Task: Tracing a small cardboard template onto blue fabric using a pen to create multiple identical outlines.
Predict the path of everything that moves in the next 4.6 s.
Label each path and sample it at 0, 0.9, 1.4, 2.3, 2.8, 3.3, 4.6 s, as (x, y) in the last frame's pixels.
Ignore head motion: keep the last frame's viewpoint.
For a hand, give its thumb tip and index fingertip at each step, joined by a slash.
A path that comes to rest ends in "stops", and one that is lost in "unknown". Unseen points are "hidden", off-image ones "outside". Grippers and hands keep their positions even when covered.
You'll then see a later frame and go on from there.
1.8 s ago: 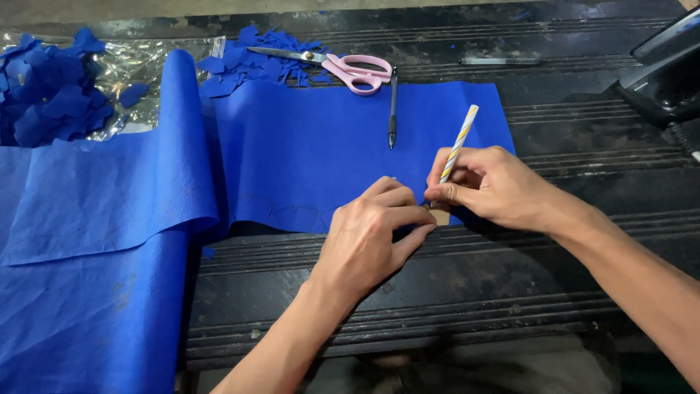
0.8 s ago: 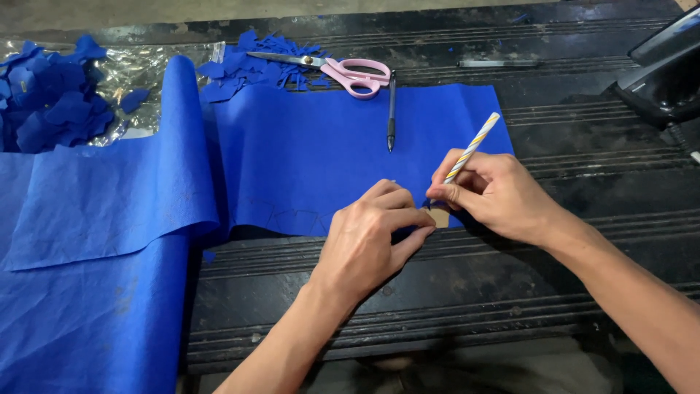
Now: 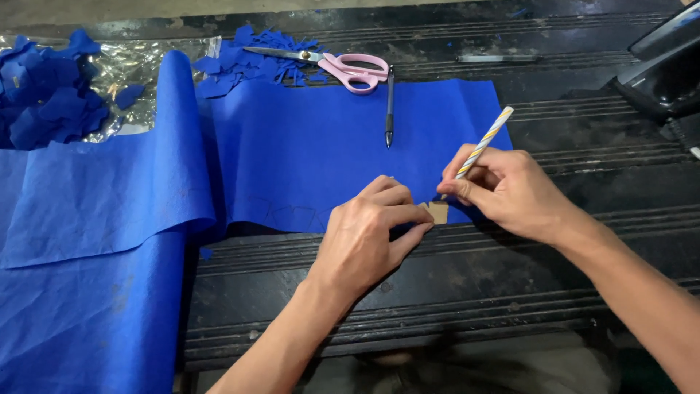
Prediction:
yellow and white striped pen: (475, 154) (481, 155) (483, 153) (461, 158) (470, 158) (531, 143) (498, 141)
left hand: (426, 226)/(428, 227) (426, 225)/(429, 226) (426, 225)/(429, 226) (428, 225)/(428, 229) (427, 227)/(429, 229) (431, 223)/(429, 226) (433, 262)/(443, 223)
right hand: (442, 180)/(442, 181) (446, 179)/(450, 185) (448, 180)/(451, 184) (430, 185)/(433, 185) (437, 185)/(439, 185) (470, 157)/(464, 162) (454, 163)/(435, 155)

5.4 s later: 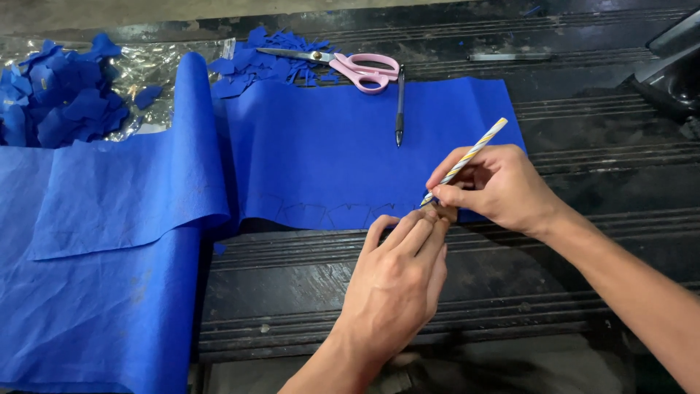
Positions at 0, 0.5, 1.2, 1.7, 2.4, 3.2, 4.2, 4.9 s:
yellow and white striped pen: (464, 162) (461, 163) (463, 160) (477, 155) (477, 157) (462, 164) (467, 159) (496, 155)
right hand: (432, 192)/(430, 190) (432, 196)/(432, 192) (435, 194)/(434, 190) (444, 187)/(444, 186) (444, 189)/(445, 188) (432, 196)/(431, 194) (435, 192)/(435, 190) (451, 172)/(444, 166)

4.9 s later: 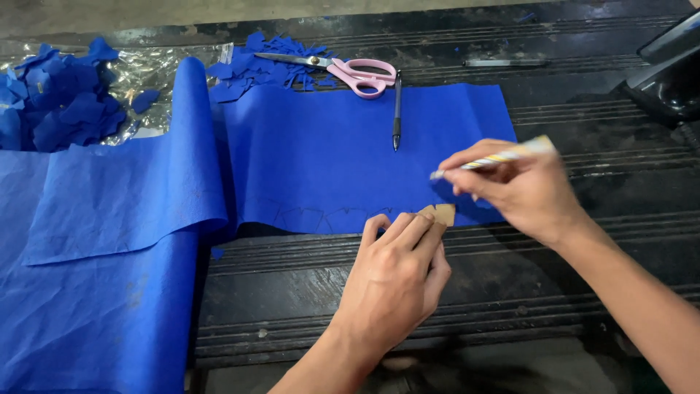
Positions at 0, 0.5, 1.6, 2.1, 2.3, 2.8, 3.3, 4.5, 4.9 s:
yellow and white striped pen: (492, 160) (484, 216) (498, 229) (480, 246) (470, 246) (461, 254) (464, 250) (457, 257) (461, 268)
left hand: (440, 247)/(445, 228) (425, 213)/(446, 211) (431, 212)/(435, 198) stops
right hand: (448, 176)/(441, 171) (444, 221)/(451, 204) (446, 221)/(448, 209) (437, 232)/(443, 232) (430, 233)/(438, 236) (428, 233)/(441, 245) (428, 230)/(440, 241) (425, 228)/(444, 248) (431, 239)/(444, 250)

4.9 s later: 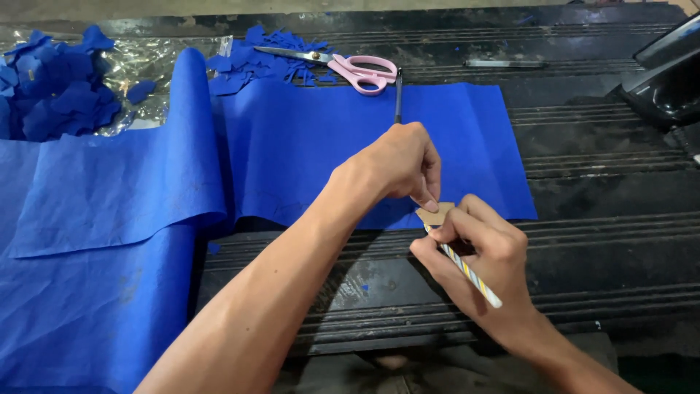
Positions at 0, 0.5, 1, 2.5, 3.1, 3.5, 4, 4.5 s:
yellow and white striped pen: (462, 265) (461, 260) (469, 265) (486, 267) (547, 185) (528, 180) (488, 179) (474, 181)
small brown cardboard template: (434, 213) (433, 215) (437, 214) (437, 216) (413, 204) (403, 212) (400, 201) (399, 199)
left hand: (430, 211)/(433, 197) (429, 211)/(433, 200) (431, 211)/(435, 199) (431, 212)/(436, 198) (429, 224)/(437, 186) (412, 215)/(409, 200) (402, 214)/(407, 186) (399, 213)/(406, 186)
right hand: (432, 235)/(445, 247) (431, 231)/(447, 245) (442, 234)/(460, 252) (449, 236)/(473, 255) (489, 187)/(491, 181) (471, 194)/(471, 187) (441, 207)/(445, 202) (430, 209)/(434, 205)

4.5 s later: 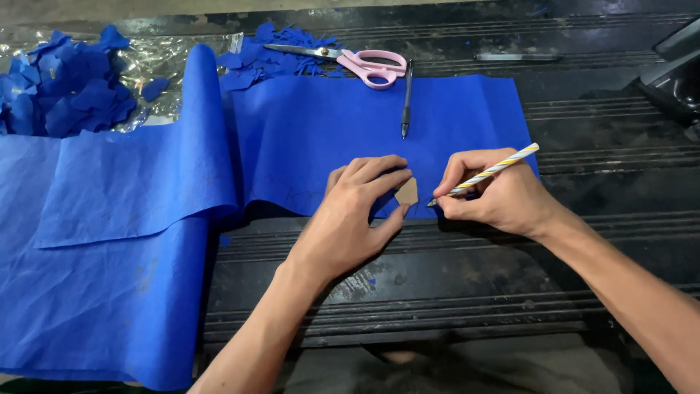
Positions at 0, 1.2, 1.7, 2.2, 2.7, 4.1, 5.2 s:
yellow and white striped pen: (483, 175) (488, 177) (492, 181) (493, 185) (490, 179) (495, 150) (463, 155)
right hand: (438, 203)/(442, 199) (444, 206)/(447, 204) (450, 214)/(463, 214) (449, 216)/(462, 212) (443, 206)/(448, 206) (448, 162)/(450, 167) (426, 188)/(426, 188)

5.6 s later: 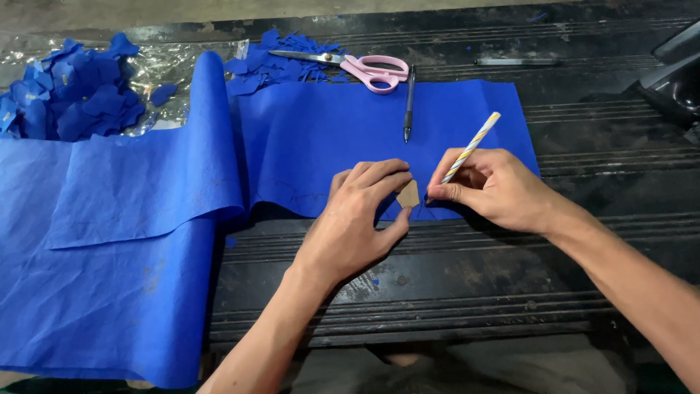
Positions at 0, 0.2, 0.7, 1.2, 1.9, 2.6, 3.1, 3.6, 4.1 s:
yellow and white striped pen: (463, 158) (466, 161) (465, 160) (516, 126) (514, 199) (483, 208) (490, 206) stops
right hand: (428, 190)/(430, 189) (430, 191)/(432, 192) (433, 190)/(432, 191) (469, 153)/(468, 152) (456, 200)/(458, 199) (435, 207)/(436, 208) (441, 198)/(445, 203) (446, 195)/(450, 201) (446, 196)/(451, 201)

